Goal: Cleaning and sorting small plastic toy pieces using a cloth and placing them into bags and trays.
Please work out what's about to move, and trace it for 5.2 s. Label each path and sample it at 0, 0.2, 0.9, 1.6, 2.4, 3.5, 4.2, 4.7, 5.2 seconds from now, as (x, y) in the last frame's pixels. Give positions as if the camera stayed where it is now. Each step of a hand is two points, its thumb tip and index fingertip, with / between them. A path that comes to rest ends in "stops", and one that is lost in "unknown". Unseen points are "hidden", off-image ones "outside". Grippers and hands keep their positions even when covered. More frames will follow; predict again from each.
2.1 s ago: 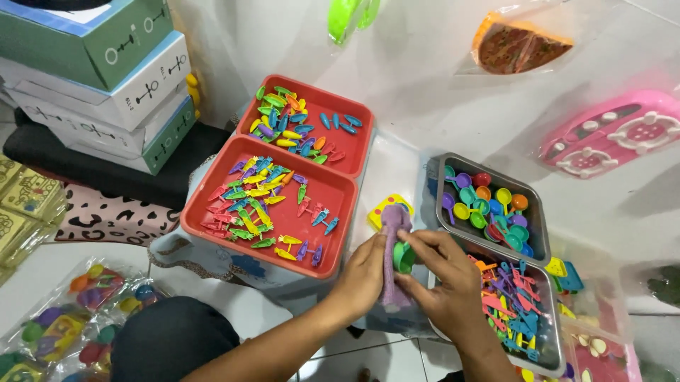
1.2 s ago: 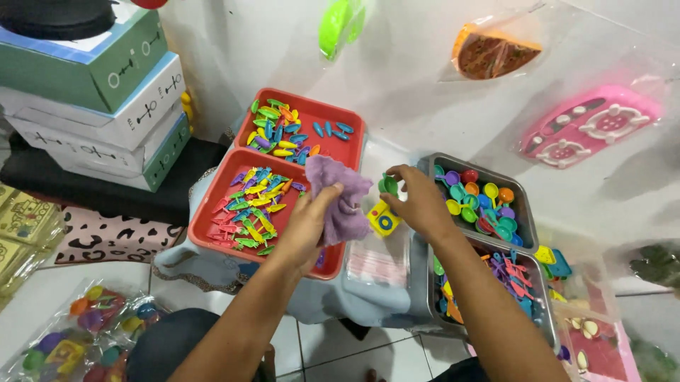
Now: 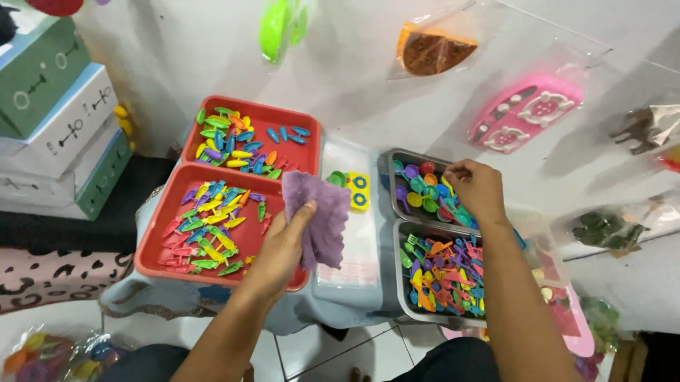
purple cloth: (318, 218) (329, 224) (326, 217) (362, 232) (355, 254) (368, 262) (383, 273) (330, 224) (325, 224)
small purple toy pan: (402, 194) (402, 194) (419, 173) (378, 227) (366, 246) hidden (392, 248) (386, 215) (360, 186)
left hand: (311, 202)/(318, 211) (325, 215)/(330, 219) (317, 210)/(326, 214) (352, 253)/(366, 241) (354, 249)/(353, 248) (366, 264)/(377, 254) (384, 267)/(376, 275) (304, 196)/(330, 203) (304, 203)/(308, 206)
right hand: (443, 179)/(443, 173) (419, 206)/(415, 197) (418, 179)/(418, 175) (391, 241)/(386, 237) (391, 267)/(383, 267) (382, 262)/(382, 248) (397, 248)/(395, 237) (396, 211)/(395, 209) (409, 196)/(406, 187)

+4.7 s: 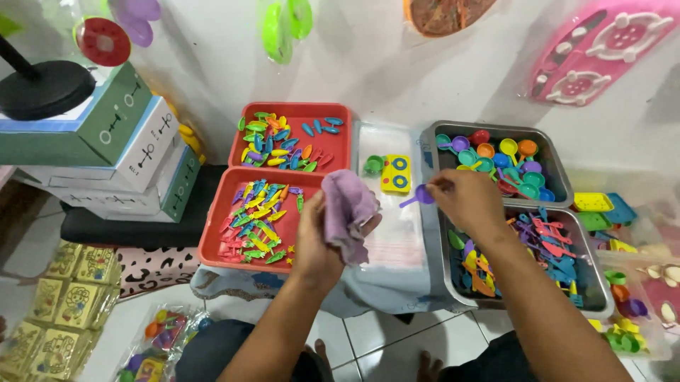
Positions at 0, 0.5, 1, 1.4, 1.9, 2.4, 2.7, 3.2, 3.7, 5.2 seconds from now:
purple cloth: (348, 212) (353, 211) (363, 209) (340, 201) (346, 205) (393, 209) (389, 227) (404, 245) (397, 244) (400, 255)
small purple toy pan: (423, 194) (394, 168) stops
orange toy utensil set: (480, 278) (480, 278) (480, 278) (480, 278) (476, 268) (445, 223) (420, 232) (429, 244) (430, 241) (418, 269)
left hand: (318, 188)/(348, 191) (326, 193)/(337, 196) (332, 199)/(343, 197) (310, 188)/(320, 187) (317, 192)/(324, 191) (372, 213)/(386, 221) (394, 238)/(392, 237) (406, 246)/(403, 250) (366, 224)/(391, 232) (393, 253)/(395, 247)
right hand: (433, 189)/(434, 187) (448, 171)/(444, 161) (470, 238)/(472, 232) (494, 231)/(495, 221) (486, 268)/(489, 259) (452, 219)/(459, 219) (418, 239)/(420, 201) (428, 236)/(427, 217) (437, 228)/(440, 216) (415, 243)/(405, 231)

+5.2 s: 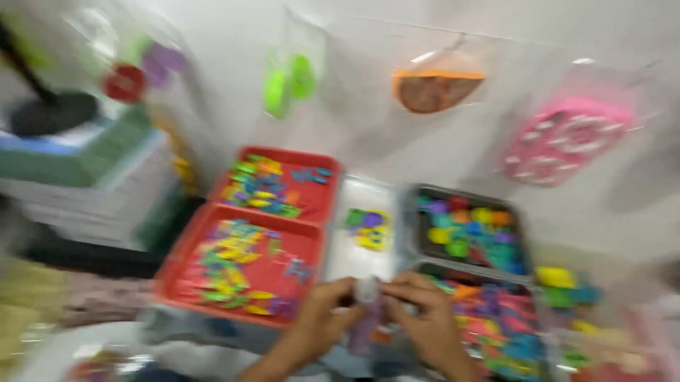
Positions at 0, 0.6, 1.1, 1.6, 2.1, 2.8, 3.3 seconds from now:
purple cloth: (365, 313) (356, 311) (360, 308) (366, 308) (350, 295) (352, 291) (326, 262)
orange toy utensil set: (382, 331) (385, 317) (385, 292) (386, 285) (380, 283) (376, 264) (390, 262)
left hand: (359, 311)/(362, 304) (358, 304)/(364, 291) (364, 300)/(363, 290) (367, 306)/(374, 299) (348, 290)/(351, 291) (345, 281)/(355, 280) (305, 257)/(324, 254)
right hand: (382, 302)/(373, 287) (374, 317)/(367, 280) (389, 293)/(391, 277) (395, 291)/(398, 281) (395, 290)/(391, 281) (395, 287)/(390, 282) (419, 279)/(413, 274)

